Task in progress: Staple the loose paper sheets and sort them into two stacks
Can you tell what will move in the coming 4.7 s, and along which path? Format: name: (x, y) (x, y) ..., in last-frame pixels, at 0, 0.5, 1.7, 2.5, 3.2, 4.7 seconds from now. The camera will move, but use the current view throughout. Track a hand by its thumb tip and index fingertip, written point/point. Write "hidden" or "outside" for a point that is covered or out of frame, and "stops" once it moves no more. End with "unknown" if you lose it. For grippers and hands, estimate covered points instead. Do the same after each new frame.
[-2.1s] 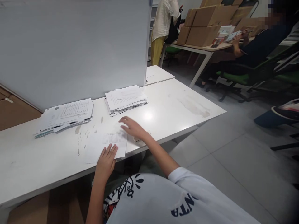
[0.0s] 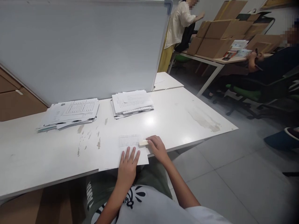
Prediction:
white printed paper sheets with table: (123, 151) (126, 151) (100, 153) (96, 135) (123, 92) hidden
cream stapler: (146, 142) (147, 143) (164, 140) (163, 139) stops
white paper sheet with text: (133, 100) (133, 100) (133, 100) (130, 100) (168, 88) (132, 99)
left hand: (131, 162)/(140, 151) (134, 161)/(142, 150) (104, 158)/(107, 143) (93, 135)/(96, 137) (131, 97)/(132, 93) (92, 111)/(93, 112)
right hand: (148, 140)/(145, 141) (148, 135)/(145, 131) (150, 125)/(150, 124) (138, 105)/(143, 96) (181, 87)/(176, 86) (164, 134)/(160, 131)

